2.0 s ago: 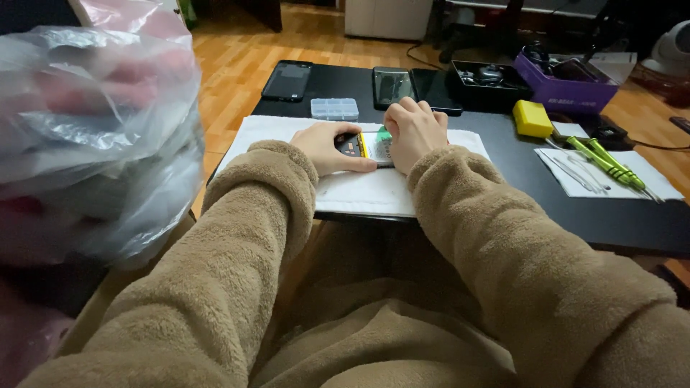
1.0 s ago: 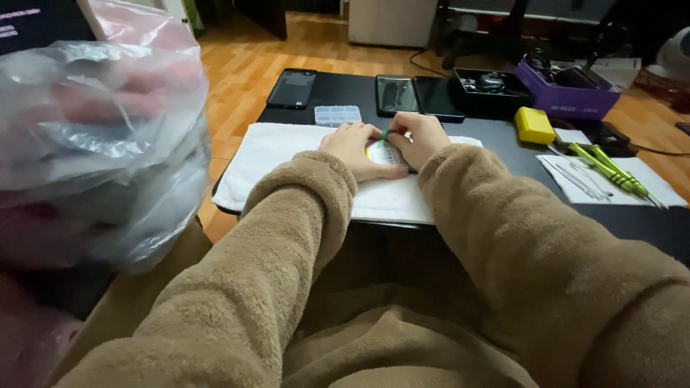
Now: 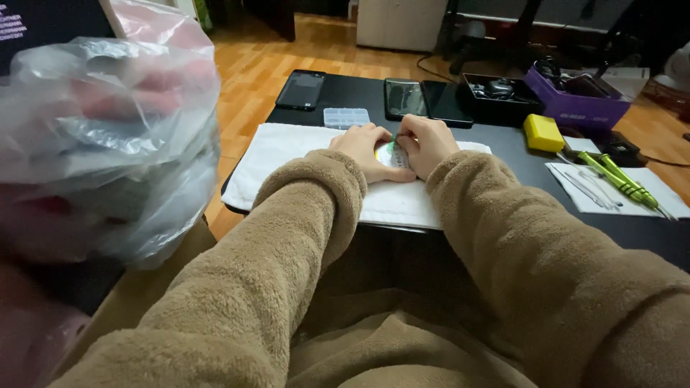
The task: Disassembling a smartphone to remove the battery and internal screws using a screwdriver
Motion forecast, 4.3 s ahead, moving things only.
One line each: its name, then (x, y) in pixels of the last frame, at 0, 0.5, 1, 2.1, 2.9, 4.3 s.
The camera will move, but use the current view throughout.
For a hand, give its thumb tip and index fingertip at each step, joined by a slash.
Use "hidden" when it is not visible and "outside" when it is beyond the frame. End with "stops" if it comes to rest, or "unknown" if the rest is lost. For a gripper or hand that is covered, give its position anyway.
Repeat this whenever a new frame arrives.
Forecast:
white phone battery with yellow edges: (394, 155) (392, 155) (393, 155) (396, 150) (404, 150) (399, 119)
left hand: (414, 180)/(392, 145) (413, 180)/(392, 144) (415, 180)/(391, 145) (416, 182)/(388, 144) (395, 142)/(390, 135) (379, 117)/(372, 114)
right hand: (401, 138)/(402, 138) (402, 138)/(403, 139) (404, 137)/(403, 139) (407, 125)/(409, 131) (417, 137)/(416, 143) (438, 128)/(440, 105)

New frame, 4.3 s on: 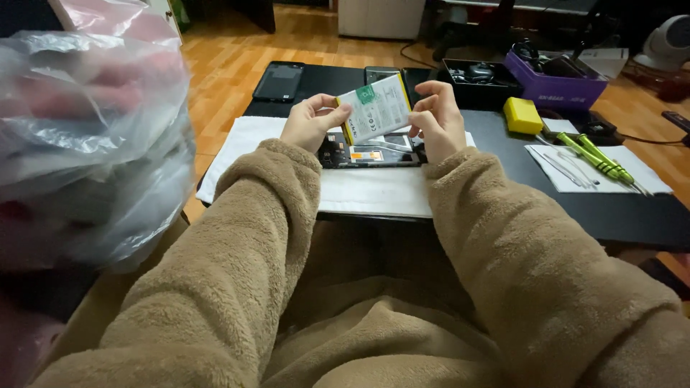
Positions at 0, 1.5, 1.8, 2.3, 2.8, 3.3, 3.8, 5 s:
white phone battery with yellow edges: (374, 108) (370, 108) (371, 106) (371, 96) (351, 95) (350, 100) (299, 71) (284, 82)
left hand: (356, 108)/(349, 104) (351, 99)/(354, 103) (356, 97)/(354, 96) (369, 108)/(359, 101) (348, 95)/(342, 109) (339, 101)/(332, 104) (292, 80)/(291, 80) (272, 88)/(270, 91)
right hand: (415, 116)/(417, 92) (397, 111)/(396, 118) (398, 110)/(401, 112) (396, 111)/(407, 113) (399, 118)/(400, 108) (391, 139)/(371, 124) (397, 132)/(388, 134) (407, 120)/(397, 126)

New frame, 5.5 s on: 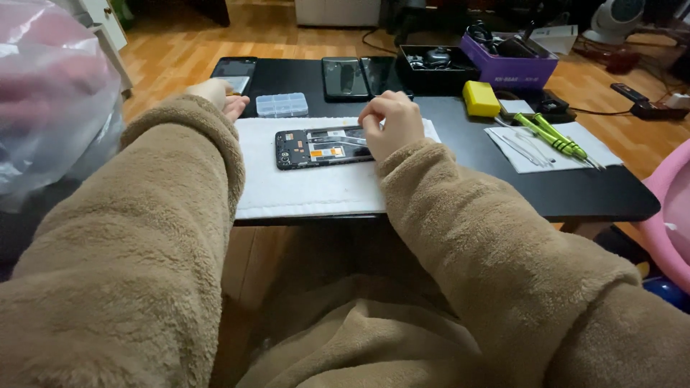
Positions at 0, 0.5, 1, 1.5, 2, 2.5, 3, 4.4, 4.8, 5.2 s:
opened black smartphone body: (327, 148) (327, 148) (334, 147) (359, 130) (363, 132) (364, 133) (365, 140) (364, 149) stops
red screwdriver: hidden (386, 111) (414, 92) (428, 98) (460, 86) (452, 91) (456, 98) stops
left hand: (228, 91)/(211, 95) (268, 106)/(273, 104) (286, 179)/(291, 113) (306, 135)/(312, 84) (308, 118)/(313, 100) (305, 115)/(311, 98) (311, 123)/(324, 119) (306, 99)/(333, 143) (318, 105)/(335, 145) (331, 106)/(343, 131)
right hand: (372, 115)/(361, 123) (394, 121)/(387, 121) (429, 121)/(406, 97) (436, 104)/(437, 83) (457, 77)/(451, 79) (484, 75)/(449, 77) (450, 80)/(444, 91) (485, 89)/(458, 92) stops

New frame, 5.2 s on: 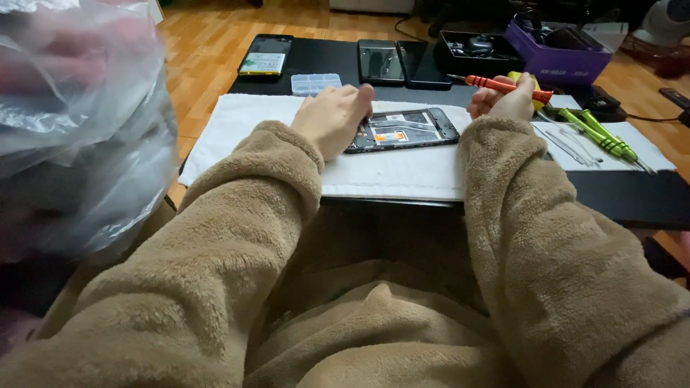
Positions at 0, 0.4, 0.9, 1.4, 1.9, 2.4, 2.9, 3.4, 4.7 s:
white phone battery with yellow edges: (262, 65) (262, 65) (262, 65) (262, 65) (262, 65) (262, 65) (262, 65) (262, 65) (282, 57)
red screwdriver: (500, 87) (501, 86) (498, 87) (496, 86) (488, 83) (482, 82) stops
left hand: (368, 84)/(374, 114) (364, 81)/(372, 123) (349, 70)/(367, 94) (361, 86)/(373, 126) (355, 114)/(371, 125) (354, 114)/(369, 124) (356, 114)/(366, 121) (357, 116)/(366, 118) (288, 69)/(288, 59)
right hand: (528, 75)/(499, 79) (527, 75)/(499, 78) (525, 76)/(494, 78) (519, 75)/(491, 79) (508, 64)/(475, 75) (500, 58)/(465, 76) stops

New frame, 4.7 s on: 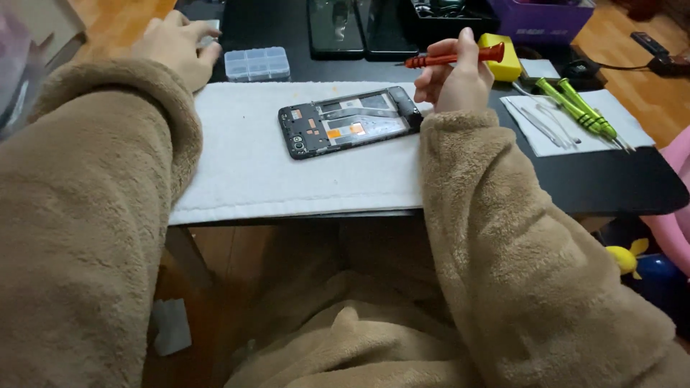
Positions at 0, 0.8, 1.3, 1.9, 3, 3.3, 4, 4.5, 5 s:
white phone battery with yellow edges: (207, 31) (277, 54) (349, 77) (375, 96) (342, 80) (338, 79) (297, 46) (302, 49) (359, 82)
red screwdriver: (448, 58) (447, 56) (414, 61) (429, 69) (443, 65) (442, 66) (457, 61) (455, 61) (410, 76)
left hand: (218, 44)/(218, 30) outside (333, 52)/(321, 22) (345, 74)/(350, 50) (299, 57)/(298, 44) (294, 60)/(290, 46) (253, 55)/(240, 53) (258, 54)/(245, 52) (325, 70)/(317, 53)
right hand: (467, 32)/(429, 52) (466, 27)/(429, 49) (387, 43)/(391, 61) (405, 36)/(398, 60) (404, 69)/(397, 56) (404, 65)/(397, 61) (436, 59)/(420, 51) (433, 61)/(418, 53) (386, 71)/(381, 45)

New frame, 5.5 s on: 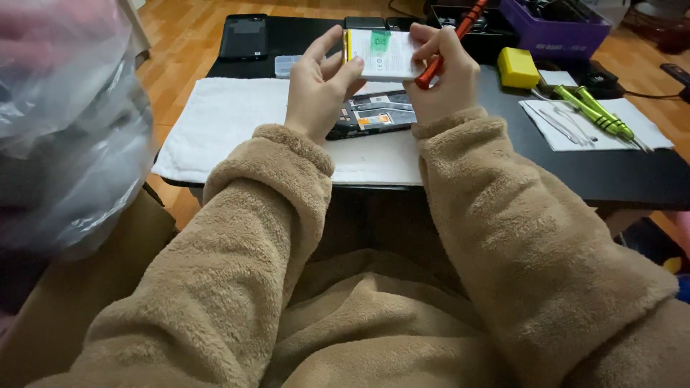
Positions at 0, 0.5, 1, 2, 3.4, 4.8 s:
white phone battery with yellow edges: (383, 55) (382, 50) (384, 52) (384, 52) (388, 81) (385, 97)
red screwdriver: (453, 39) (442, 39) (436, 44) (435, 44) (432, 48) (426, 52)
left hand: (361, 61)/(339, 25) (368, 65)/(345, 23) (380, 68)/(351, 18) (387, 75)/(359, 21) (325, 82)/(353, 76) (326, 103)/(347, 95)
right hand: (403, 69)/(419, 57) (396, 83)/(409, 48) (391, 88)/(404, 52) (386, 90)/(403, 54) (421, 90)/(404, 67) (421, 95)/(403, 86)

